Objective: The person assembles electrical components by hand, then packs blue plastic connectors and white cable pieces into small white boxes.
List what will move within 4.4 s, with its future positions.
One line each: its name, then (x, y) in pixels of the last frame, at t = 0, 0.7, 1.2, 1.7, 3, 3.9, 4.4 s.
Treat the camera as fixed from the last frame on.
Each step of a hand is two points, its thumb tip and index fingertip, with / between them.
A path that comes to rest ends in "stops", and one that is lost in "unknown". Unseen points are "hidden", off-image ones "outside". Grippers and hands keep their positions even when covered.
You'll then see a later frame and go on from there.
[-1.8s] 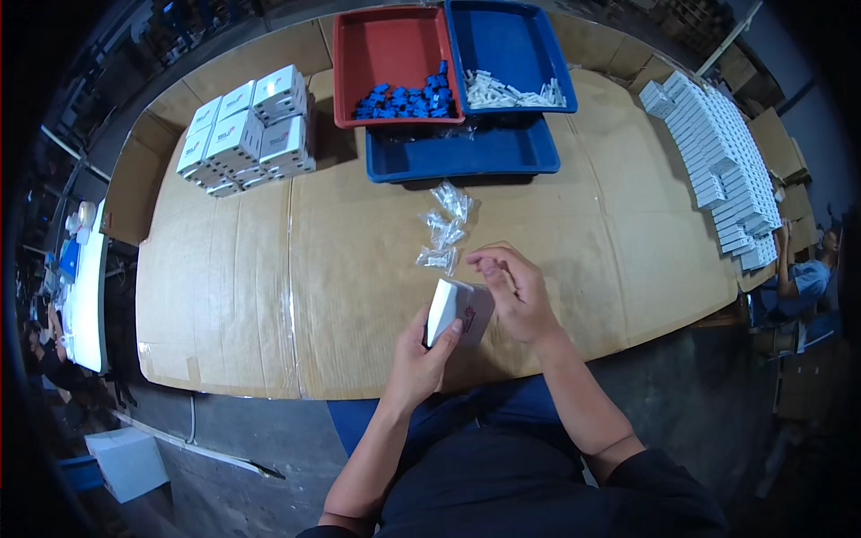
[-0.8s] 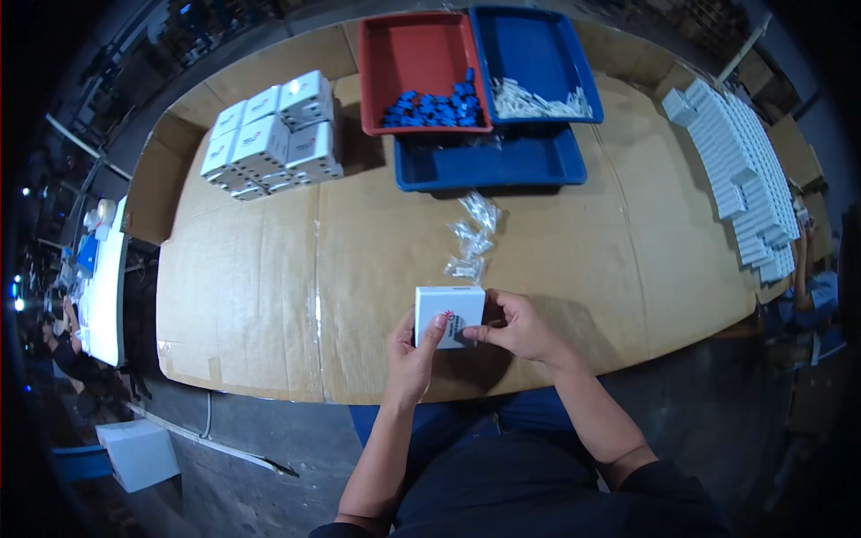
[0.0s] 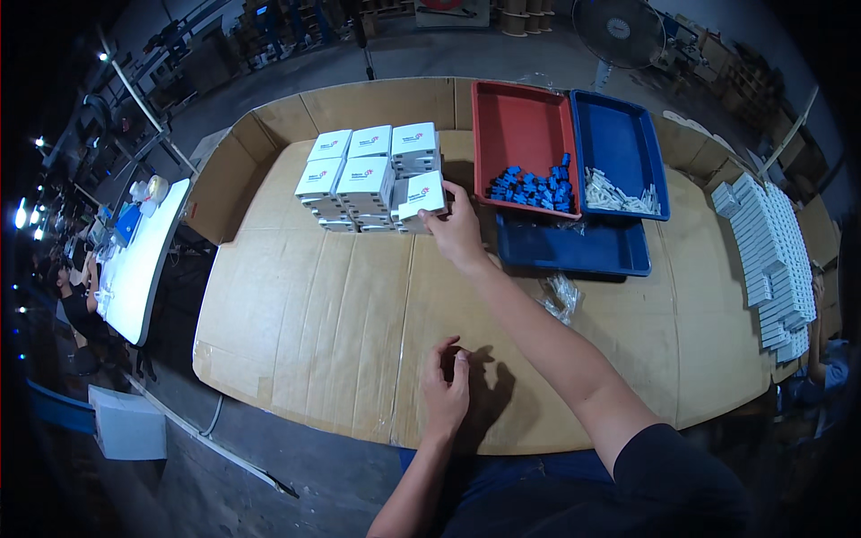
small clear parts bag: (556, 311) (556, 311) (558, 343) (564, 354) (561, 369) (570, 324) (615, 195)
small clear parts bag: hidden hidden (563, 318) (604, 322) (591, 342) (628, 305) (638, 193)
left hand: (459, 353)/(455, 340) (467, 355)/(467, 344) (543, 355)/(542, 329) (548, 352)/(543, 337) (543, 355)/(546, 358) (547, 299)/(567, 308) (609, 187)/(599, 192)
right hand: (421, 211)/(442, 184) (554, 302)/(553, 291) (569, 302)/(573, 302) (599, 314)/(596, 309) (588, 328)/(585, 319) (629, 279)/(619, 282) (639, 190)/(639, 185)

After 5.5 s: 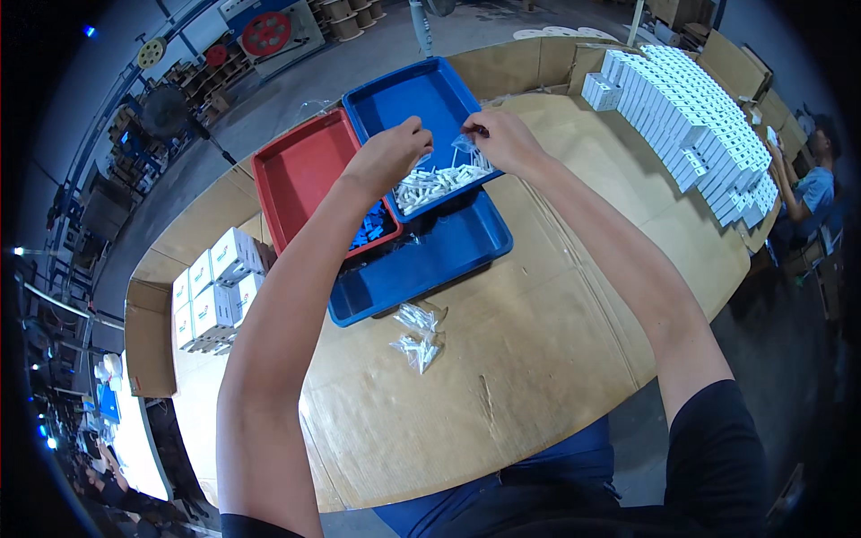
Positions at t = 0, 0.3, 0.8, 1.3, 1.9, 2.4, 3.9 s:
small clear parts bag: (418, 160) (415, 158) (412, 270) stops
small clear parts bag: (465, 144) (467, 150) (439, 265) (443, 254) stops
small clear parts bag: (409, 316) (409, 316) (409, 316) (408, 343) (426, 404) (429, 408) (428, 196)
small clear parts bag: (424, 323) (424, 323) (424, 323) (424, 327) (494, 369) (508, 373) (487, 166)
left hand: (427, 150)/(424, 144) (416, 154)/(410, 146) (410, 283)/(402, 271) (423, 365)/(413, 356) (419, 407)/(420, 396) (413, 414)/(414, 396) (423, 201)/(415, 193)
right hand: (474, 133)/(468, 129) (478, 142)/(472, 135) (448, 282)/(444, 272) (434, 322)/(437, 314) (502, 332)/(485, 327) (519, 339)/(505, 336) (485, 165)/(486, 157)

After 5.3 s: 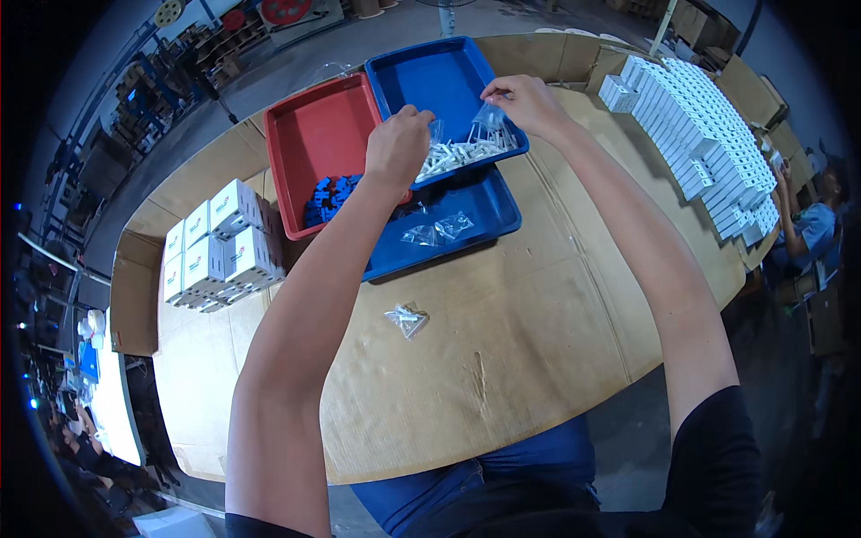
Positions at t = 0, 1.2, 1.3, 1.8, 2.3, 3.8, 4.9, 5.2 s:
small clear parts bag: (436, 132) (393, 233) (376, 242) (369, 239) stops
small clear parts bag: (488, 120) (460, 209) (447, 216) (449, 203) stops
small clear parts bag: (406, 320) (406, 320) (406, 320) (409, 317) (421, 338) (474, 117) (443, 232) (443, 232)
left hand: (424, 127)/(425, 122) (402, 241)/(392, 224) (400, 269)/(395, 248) (406, 328)/(404, 320) (401, 328)/(411, 323) (436, 352)/(432, 339) (430, 362)/(427, 354) (427, 364)/(424, 355)
right hand: (492, 98)/(488, 95) (472, 206)/(466, 195) (468, 221)/(463, 211) (444, 317)/(439, 307) (429, 334)/(417, 325) (479, 110)/(476, 110) (671, 147)/(690, 136) (683, 125)/(707, 125)

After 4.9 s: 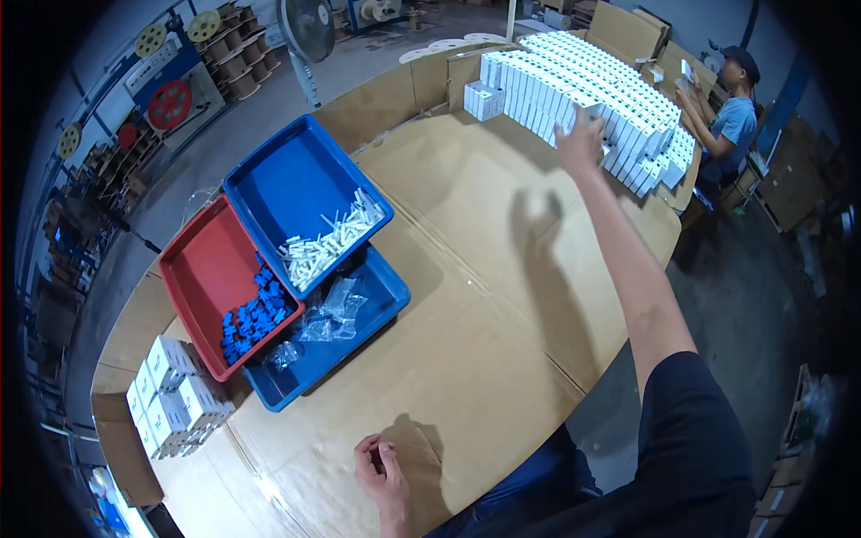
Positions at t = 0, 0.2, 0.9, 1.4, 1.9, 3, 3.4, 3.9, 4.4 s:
white box base: hidden hidden hidden hidden hidden (457, 372) (455, 380) (394, 477) (375, 483)
white box lid with logo: hidden hidden hidden hidden hidden (454, 355) (459, 366) (405, 466) (379, 483)
small stack of white boxes: (587, 118) (587, 118) (583, 108) (573, 101) (576, 100) (459, 387) (452, 398) (450, 409) (450, 409)
left hand: (383, 444)/(379, 437) (383, 446)/(377, 438) (385, 448)/(380, 441) (389, 450)/(384, 443) (401, 451)/(394, 443) (441, 390)/(420, 371) (425, 402)/(406, 381) (377, 465)/(403, 437) (361, 473)/(387, 452)
right hand: (553, 134)/(570, 113) (560, 104)/(586, 91) (558, 96)/(587, 90) (554, 94)/(588, 88) (566, 95)/(604, 90) (479, 357)/(472, 316) (462, 401)/(445, 363) (410, 503)/(376, 462) (393, 512)/(362, 459)

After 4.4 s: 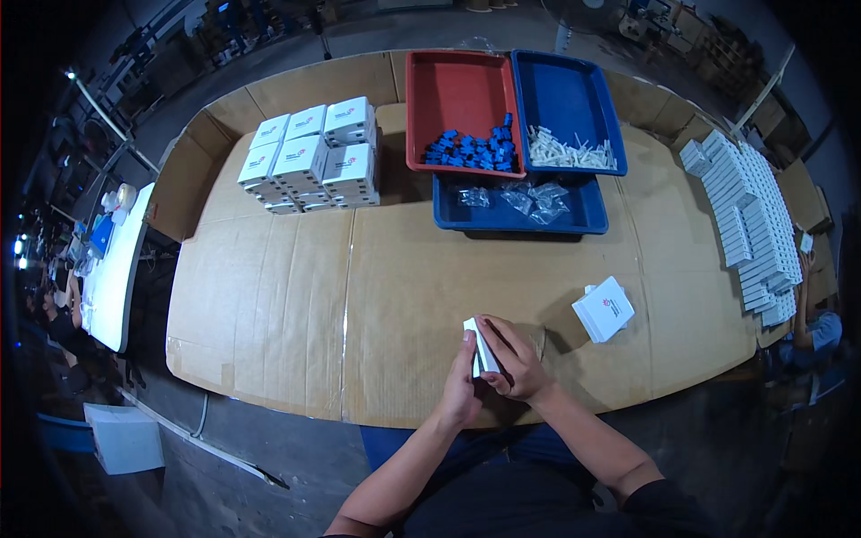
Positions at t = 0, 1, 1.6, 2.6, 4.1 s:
white box base: (472, 350) (459, 342) (447, 344) (435, 346) (451, 340)
white box lid with logo: (487, 348) (518, 310) (518, 310) (514, 316) (465, 338)
small clear parts bag: hidden hidden (473, 196) (473, 265) (473, 265)
left hand: (461, 334)/(491, 334) (468, 363)/(470, 322) (452, 346)/(437, 314) (400, 330)/(432, 313) (472, 348)/(465, 335)
right hand: (484, 380)/(487, 318) (475, 336)/(478, 313) (469, 202)/(476, 190) (499, 339)/(508, 301) (464, 293)/(471, 314)

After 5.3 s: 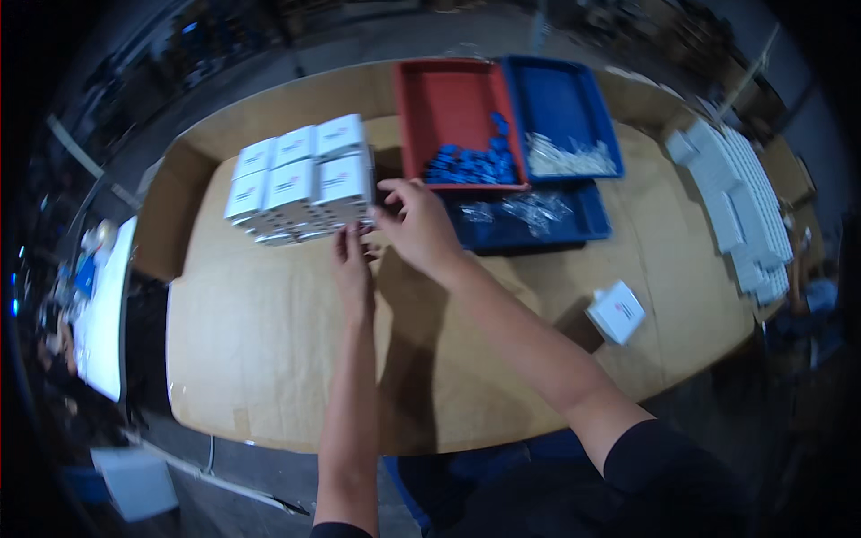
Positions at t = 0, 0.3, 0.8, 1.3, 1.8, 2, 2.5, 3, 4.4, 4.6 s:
white box base: (615, 317) (605, 310) (600, 316) (504, 393) (486, 387) (493, 388) (479, 377) (481, 370) (461, 366) (455, 372)
white box lid with logo: (619, 311) (609, 304) (614, 317) (515, 389) (509, 383) (546, 335) stops
blue plastic connector: hidden hidden hidden hidden hidden (509, 366) (499, 361) (502, 352) (472, 123) (475, 100)
left hand: (353, 228)/(363, 225) (427, 323)/(436, 315) (516, 365)/(525, 357) (486, 369)/(519, 363) (467, 374)/(501, 362) (465, 375)/(502, 357) (501, 395)/(492, 355) (503, 386)/(492, 351) (472, 372)/(452, 341) (450, 375)/(441, 340)
right hand: (376, 219)/(387, 197) (591, 318)/(593, 280) (607, 355)/(607, 297) (509, 421)/(508, 370) (512, 403)/(506, 360) (533, 353)/(542, 313) (496, 375)/(499, 355) (499, 364)/(503, 345) (468, 126)/(483, 125) (466, 109)/(474, 105)

